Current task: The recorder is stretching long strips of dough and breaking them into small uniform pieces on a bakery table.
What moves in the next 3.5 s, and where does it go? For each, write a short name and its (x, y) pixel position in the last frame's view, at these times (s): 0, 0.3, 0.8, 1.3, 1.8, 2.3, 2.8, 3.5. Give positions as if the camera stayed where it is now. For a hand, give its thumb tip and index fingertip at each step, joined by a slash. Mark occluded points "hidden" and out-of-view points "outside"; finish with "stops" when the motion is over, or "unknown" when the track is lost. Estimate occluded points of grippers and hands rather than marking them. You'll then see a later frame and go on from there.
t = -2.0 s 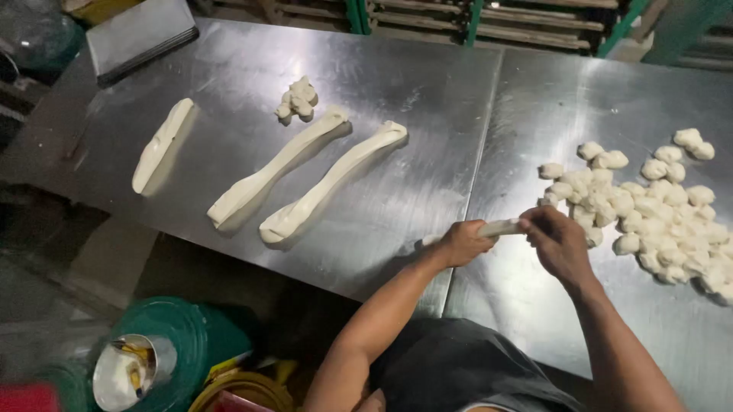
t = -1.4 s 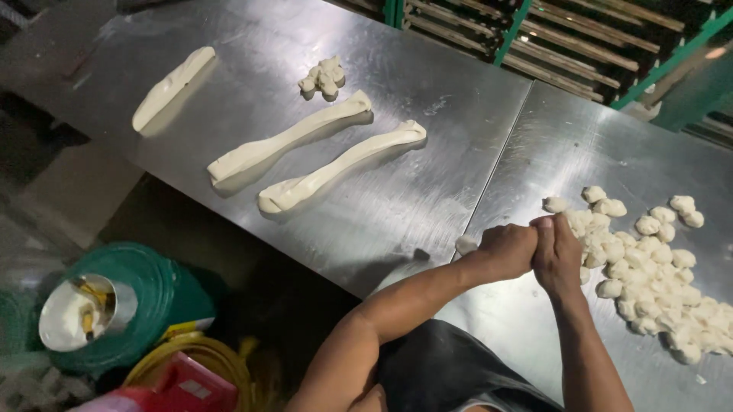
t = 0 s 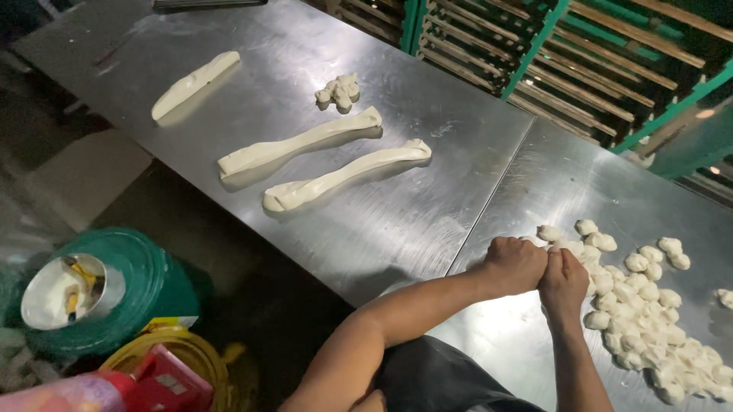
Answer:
short thin dough rope: (531, 254) (474, 230) (523, 248) (482, 246) (489, 261) (514, 271) (510, 275) hidden
left hand: (535, 265)/(530, 266) (469, 239)/(470, 232) (524, 258)/(513, 259) (485, 245)/(478, 248) (481, 271)/(478, 267) (511, 282)/(508, 282) (510, 294)/(504, 293) (474, 271)/(456, 248)
right hand: (558, 248)/(550, 265) (488, 283)/(489, 295) (554, 244)/(555, 239) (504, 277)/(493, 285) (499, 262)/(503, 256) (527, 265)/(520, 262) (523, 268)/(516, 265) (480, 291)/(491, 265)

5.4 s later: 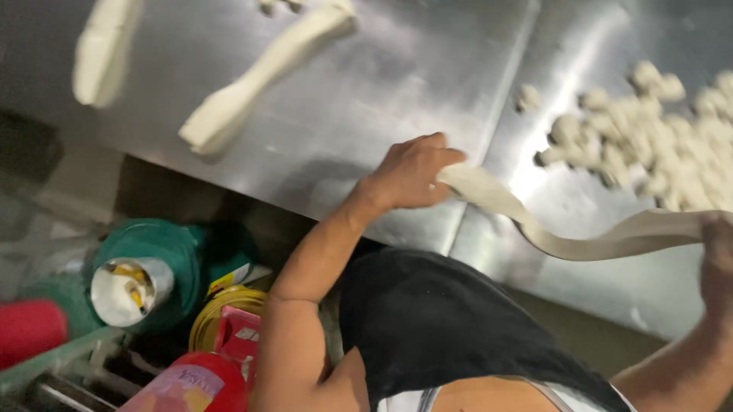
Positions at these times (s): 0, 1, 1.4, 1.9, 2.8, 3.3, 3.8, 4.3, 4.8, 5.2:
long dough strip: (573, 247) (512, 209) (487, 195) (509, 230) (535, 217) (577, 287) (616, 273) (594, 254) (513, 231) (552, 233)
left hand: (440, 185)/(457, 154) (407, 209)/(403, 184) (457, 119)/(438, 87) (410, 180)/(406, 144) (533, 232)/(550, 226) (470, 253)/(471, 230) (692, 274)/(694, 230) (667, 331)/(681, 290) (624, 296)/(636, 277) (691, 231)/(693, 210)
right hand: (701, 256)/(720, 259) (477, 219)/(484, 196) (482, 210)/(486, 197) (495, 252)/(496, 238) (670, 244)/(700, 238) (670, 305)/(679, 304) (692, 359)/(697, 347) (659, 381)/(657, 375) (684, 330)/(682, 321) (718, 220)/(730, 206)

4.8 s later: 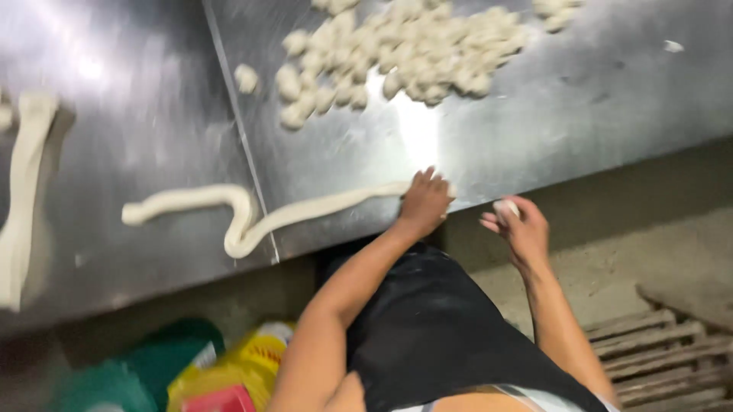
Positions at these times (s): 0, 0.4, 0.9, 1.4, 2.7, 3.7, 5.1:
long dough strip: (269, 224) (205, 242) (224, 221) (256, 206) (282, 200) (243, 222) (231, 223)
left hand: (449, 205)/(446, 183) (376, 143)/(364, 123) (335, 136)/(337, 129) (317, 98)/(316, 96) (287, 123)/(284, 107) (357, 114)/(357, 115) (328, 79)/(330, 86)
right hand: (503, 208)/(501, 199) (376, 124)/(377, 104) (304, 99)/(315, 104) (322, 185)/(333, 188) (268, 190)/(273, 183) (345, 83)/(354, 96) (320, 50)/(334, 66)

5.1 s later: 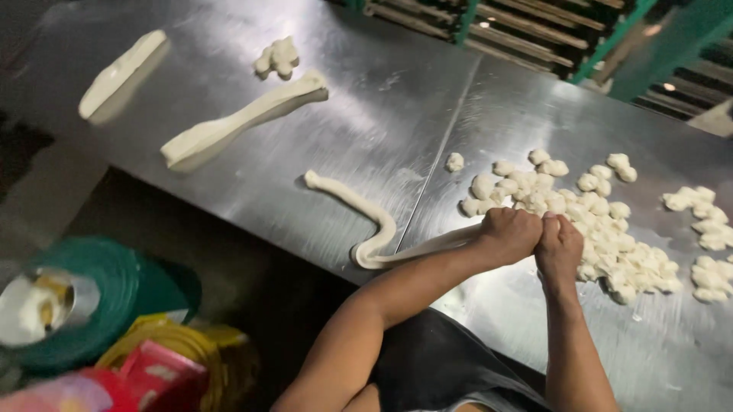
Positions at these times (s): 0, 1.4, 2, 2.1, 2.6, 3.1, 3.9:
long dough strip: (372, 254) (388, 248) (391, 235) (391, 240) (396, 230) (401, 248) (389, 228)
left hand: (535, 229)/(527, 232) (438, 208)/(438, 206) (519, 266)/(514, 265) (534, 270)/(530, 274) (466, 224)/(475, 207) (529, 260)/(524, 258) (469, 237)/(492, 205)
right hand: (550, 213)/(542, 225) (438, 237)/(441, 245) (527, 245)/(529, 242) (551, 249)/(545, 251) (507, 265)/(508, 259) (550, 240)/(544, 234) (473, 229)/(481, 217)

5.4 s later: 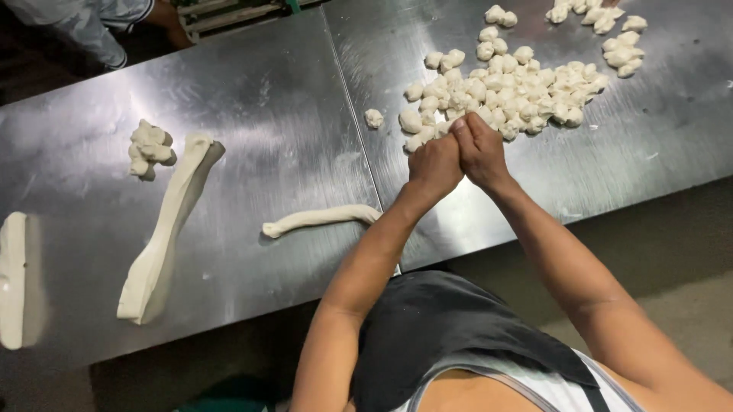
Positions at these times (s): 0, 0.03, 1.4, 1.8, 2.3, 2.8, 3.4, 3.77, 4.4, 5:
long dough strip: (364, 213) (363, 212) (337, 215) (361, 213) (364, 210) (333, 210) (355, 199) (374, 207) (367, 211) (339, 216)
left hand: (458, 150)/(455, 152) (457, 147)/(455, 149) (391, 184)/(386, 174) (430, 180)/(425, 172) (434, 169)/(432, 172) (413, 182)/(412, 145) (469, 169)/(467, 158) (453, 136)/(448, 143) (440, 166)/(434, 165) (396, 168)/(395, 154)
right hand: (455, 124)/(454, 131) (456, 122)/(456, 132) (414, 205)/(417, 205) (442, 170)/(436, 166) (446, 147)/(447, 167) (405, 175)/(406, 166) (464, 143)/(461, 135) (458, 126)/(457, 141) (449, 147)/(447, 136) (416, 188)/(424, 188)

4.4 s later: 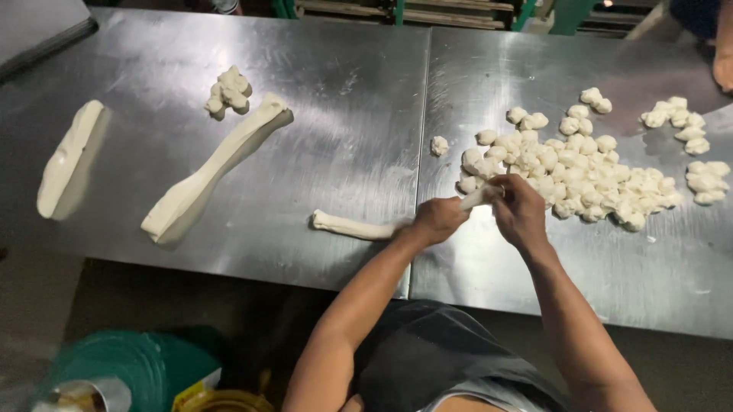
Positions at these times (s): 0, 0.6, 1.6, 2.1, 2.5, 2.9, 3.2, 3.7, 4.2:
long dough strip: (389, 231) (360, 228) (433, 214) (457, 198) (433, 215) (424, 229) (480, 196) (475, 200) (478, 189)
left hand: (470, 212)/(465, 209) (427, 201)/(430, 188) (454, 180)/(451, 179) (485, 194)/(479, 188) (482, 195)/(480, 197) (446, 198)/(457, 170) (478, 211)/(478, 207) (475, 200)/(473, 202) (488, 197)/(489, 182)
right hand: (485, 197)/(486, 186) (443, 224)/(449, 226) (478, 218)/(475, 227) (506, 169)/(507, 159) (494, 170)/(494, 182) (460, 207)/(466, 190) (494, 188)/(497, 181) (491, 209)/(492, 225) (499, 178)/(493, 173)

